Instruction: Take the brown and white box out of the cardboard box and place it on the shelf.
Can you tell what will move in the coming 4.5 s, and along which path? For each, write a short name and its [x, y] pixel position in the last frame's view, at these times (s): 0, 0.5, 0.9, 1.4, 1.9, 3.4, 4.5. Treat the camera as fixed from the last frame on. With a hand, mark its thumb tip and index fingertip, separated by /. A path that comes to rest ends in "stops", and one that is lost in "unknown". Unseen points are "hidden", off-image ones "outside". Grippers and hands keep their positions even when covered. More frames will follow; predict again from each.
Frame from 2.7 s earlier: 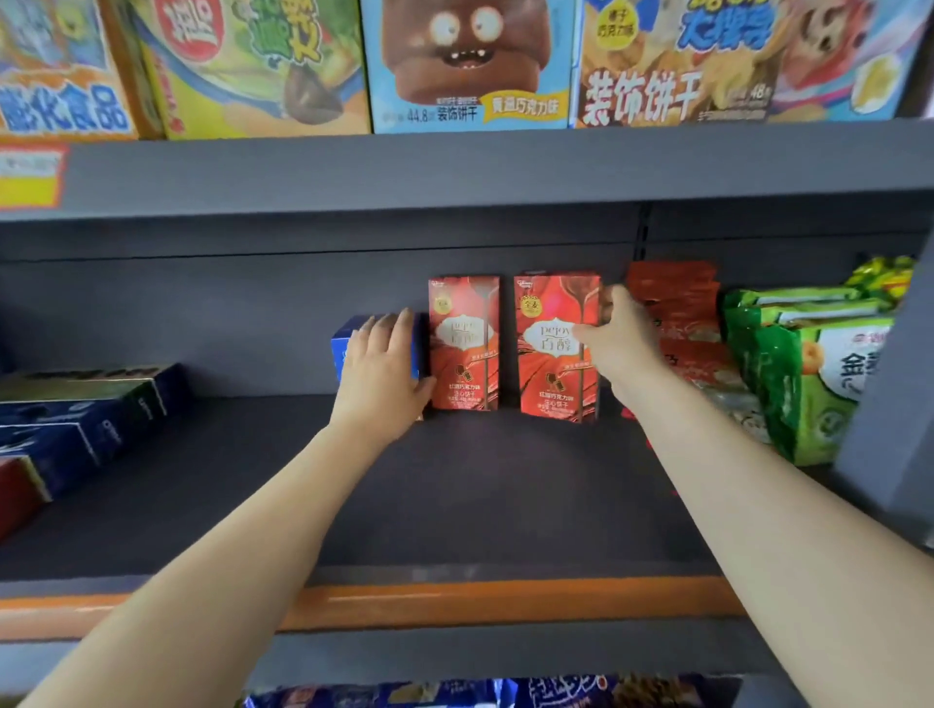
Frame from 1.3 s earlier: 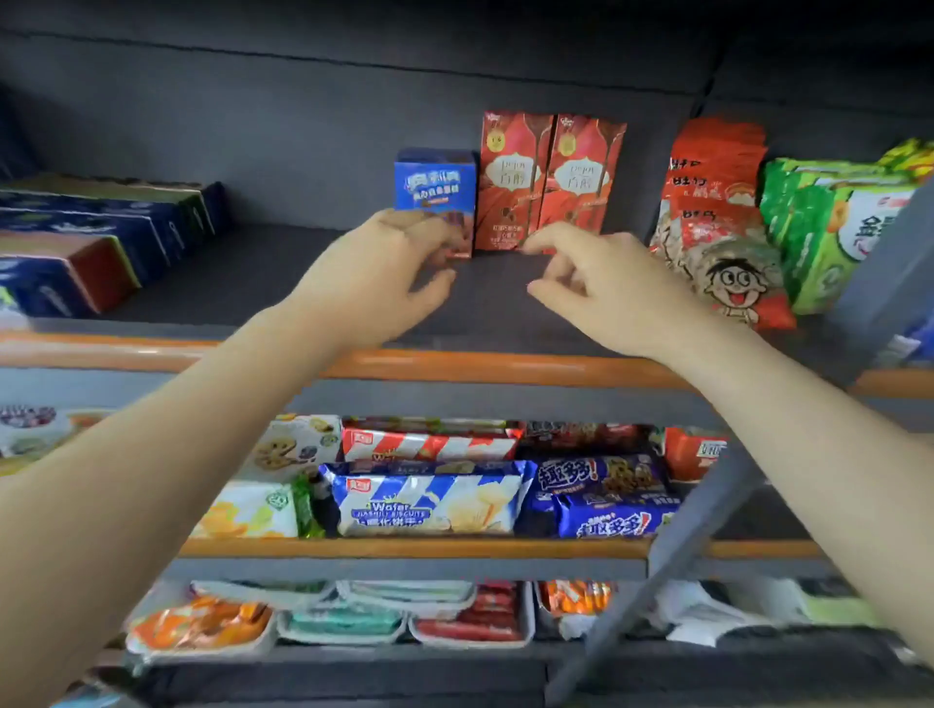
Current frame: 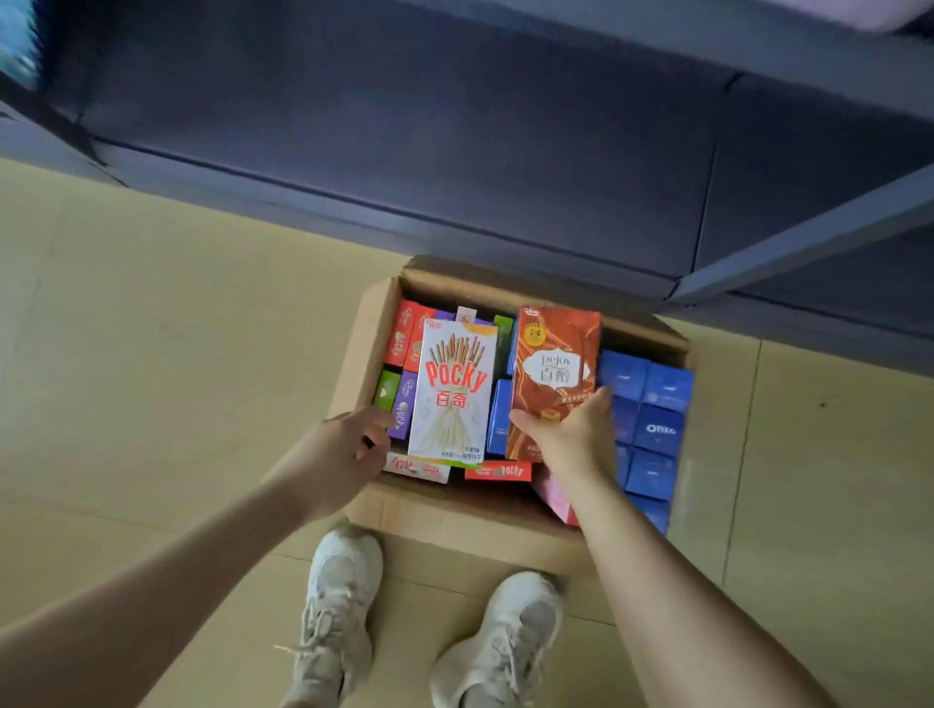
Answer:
brown Pejoy box: [553, 381] [470, 414] [330, 410] [296, 396] [228, 344] hidden hidden
white Pocky box: [454, 390] [439, 387] [431, 386] [431, 384] [473, 431] hidden hidden
left hand: [379, 435]/[397, 418] [435, 408]/[435, 390] [307, 404]/[297, 389] [277, 396]/[262, 379] [189, 357]/[165, 322] unknown
right hand: [512, 413]/[594, 390] [480, 435]/[482, 420] [449, 375]/[489, 336] [446, 369]/[506, 311] [494, 386]/[524, 383] unknown

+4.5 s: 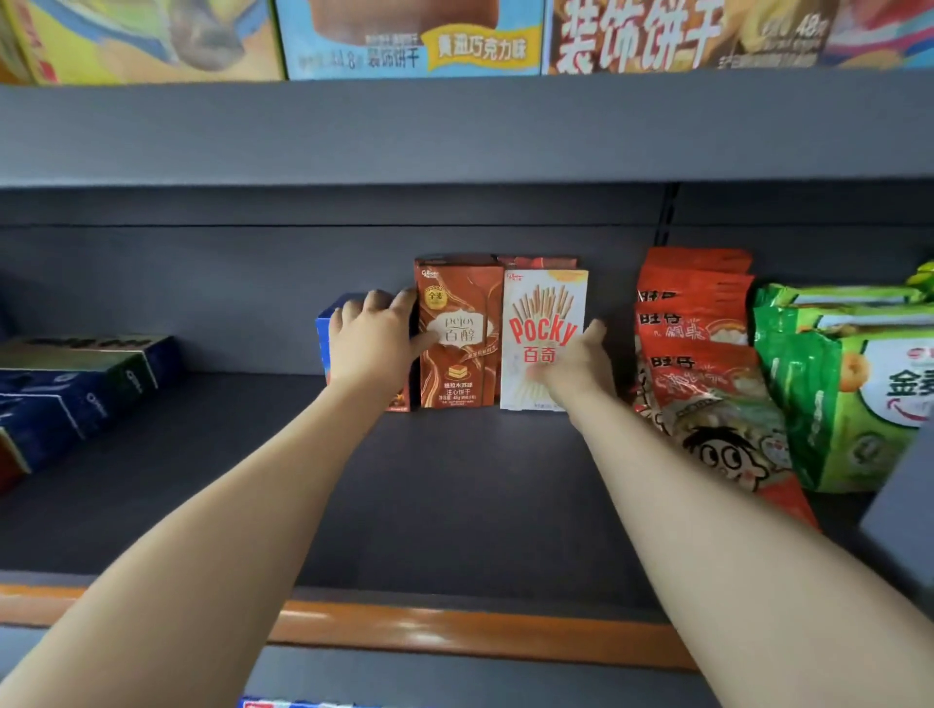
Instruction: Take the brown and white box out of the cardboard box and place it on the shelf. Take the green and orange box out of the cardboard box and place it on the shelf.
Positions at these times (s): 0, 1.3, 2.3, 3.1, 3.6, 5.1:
brown Pejoy box: [460, 336] hidden hidden hidden hidden [490, 273]
left hand: [434, 328]/[409, 288] outside outside outside outside unknown
right hand: [532, 367]/[581, 331] outside outside outside outside outside

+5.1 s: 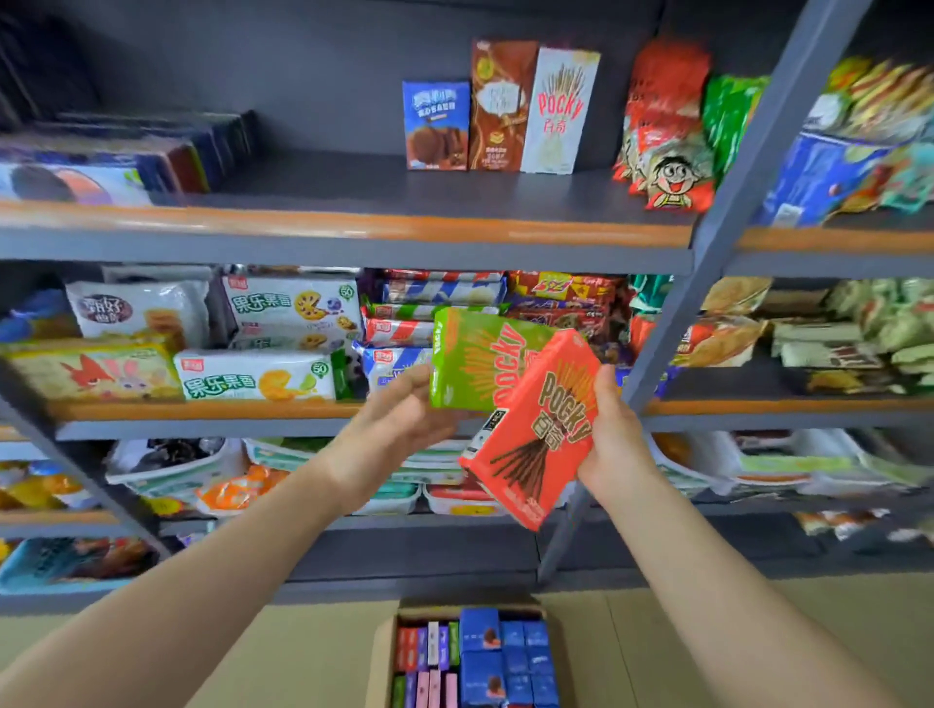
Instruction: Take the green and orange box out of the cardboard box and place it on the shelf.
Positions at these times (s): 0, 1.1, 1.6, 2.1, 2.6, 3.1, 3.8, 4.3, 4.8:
green Pocky box: [492, 361] [509, 102] [500, 120] [502, 125] [504, 124] [499, 124] [501, 131] [500, 127] [493, 123]
orange-red Pocky box: [537, 428] [600, 122] [570, 132] [568, 129] [560, 123] [558, 127] [569, 128] [561, 128] [554, 123]
left hand: [442, 391]/[456, 371] [488, 64]/[492, 67] [485, 95]/[490, 41] [479, 99]/[489, 42] [489, 97]/[487, 55] [499, 94]/[483, 47] [498, 91]/[486, 40] [501, 94]/[487, 37] [546, 209]/[544, 198]
right hand: [597, 362]/[565, 378] [633, 42]/[638, 45] [563, 165]/[600, 131] [569, 148]/[596, 128] [566, 127]/[588, 121] [568, 124]/[603, 114] [558, 116]/[584, 109] [565, 111]/[609, 97] [579, 217]/[572, 222]

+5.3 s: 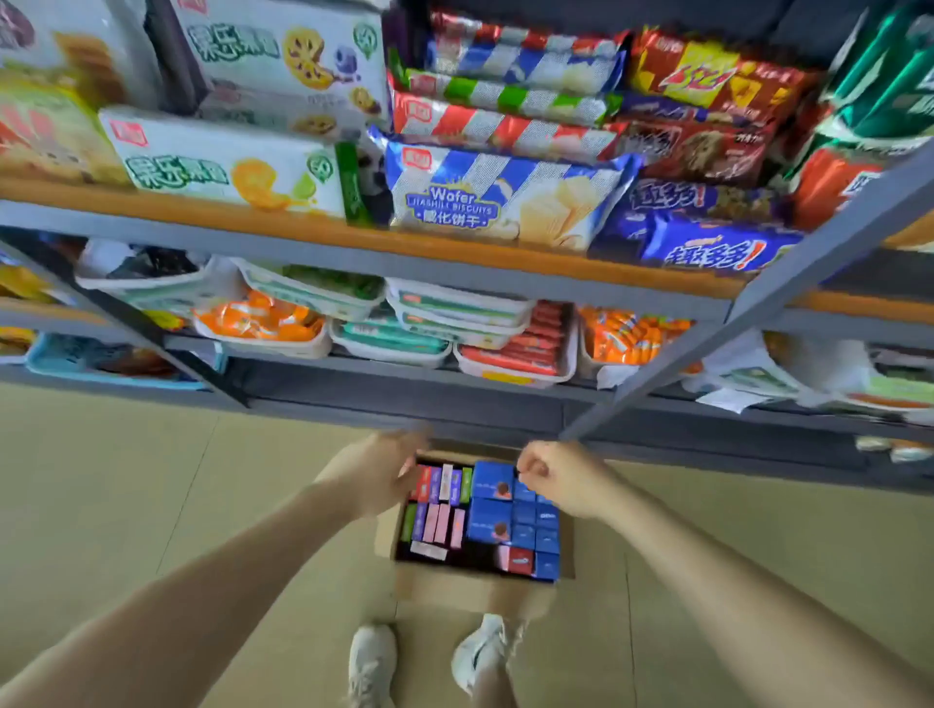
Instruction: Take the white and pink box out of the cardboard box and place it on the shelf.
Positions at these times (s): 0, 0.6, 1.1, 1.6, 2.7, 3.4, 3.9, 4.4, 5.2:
white Pocky box: [428, 550] [428, 550] [425, 547] [408, 545] [378, 541] [464, 359] outside outside outside
pink Pocky box: [457, 528] [457, 528] [457, 528] hidden [461, 527] [720, 298] outside outside outside
left hand: [416, 460]/[430, 442] [366, 557]/[373, 550] [378, 562]/[387, 555] [410, 545]/[402, 526] [374, 542]/[366, 543] [468, 359]/[445, 349] outside outside outside
right hand: [521, 471]/[518, 475] [432, 553]/[439, 548] [435, 546]/[436, 540] [427, 518]/[425, 516] [467, 528]/[475, 529] [790, 184]/[765, 190] unknown

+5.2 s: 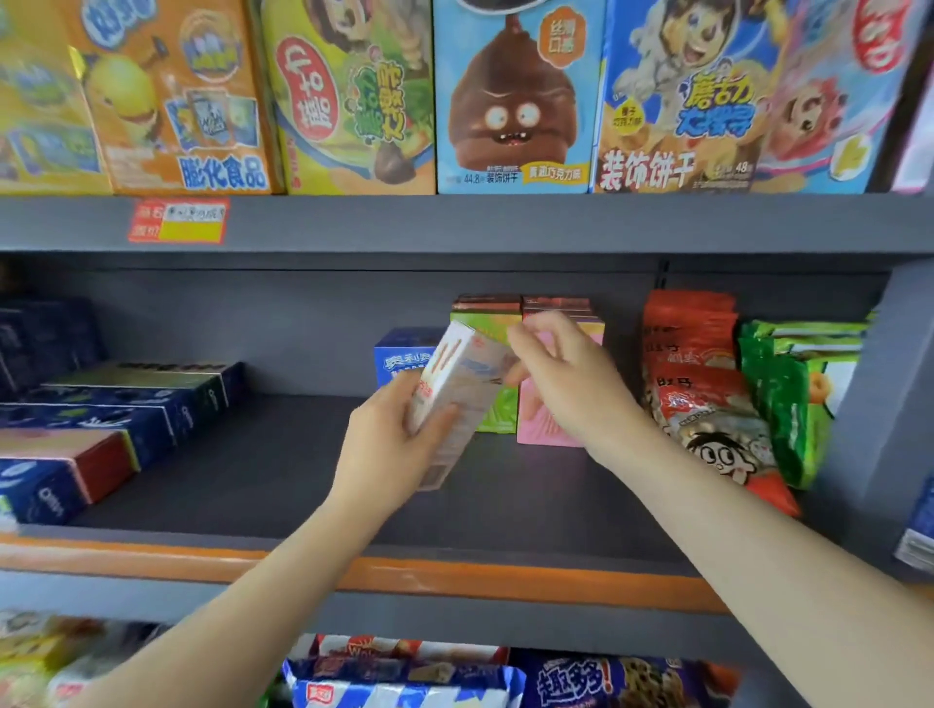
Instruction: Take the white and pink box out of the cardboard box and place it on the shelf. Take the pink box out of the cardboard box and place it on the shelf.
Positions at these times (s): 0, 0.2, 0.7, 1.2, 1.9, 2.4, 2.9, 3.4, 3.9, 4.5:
white Pocky box: [454, 404] [490, 391] [486, 387] [470, 382] [495, 382] [495, 382] hidden hidden hidden hidden
pink Pocky box: [559, 385] [559, 385] [559, 385] [558, 381] [552, 382] [464, 482] hidden hidden hidden hidden
left hand: [453, 397]/[444, 388] [471, 424]/[460, 384] [456, 424]/[456, 411] [457, 410]/[432, 399] [440, 410]/[431, 407] outside outside outside outside outside
right hand: [507, 321]/[507, 335] [485, 332]/[500, 334] [515, 335]/[515, 309] [548, 384]/[598, 361] [560, 385]/[589, 327] outside outside outside outside outside

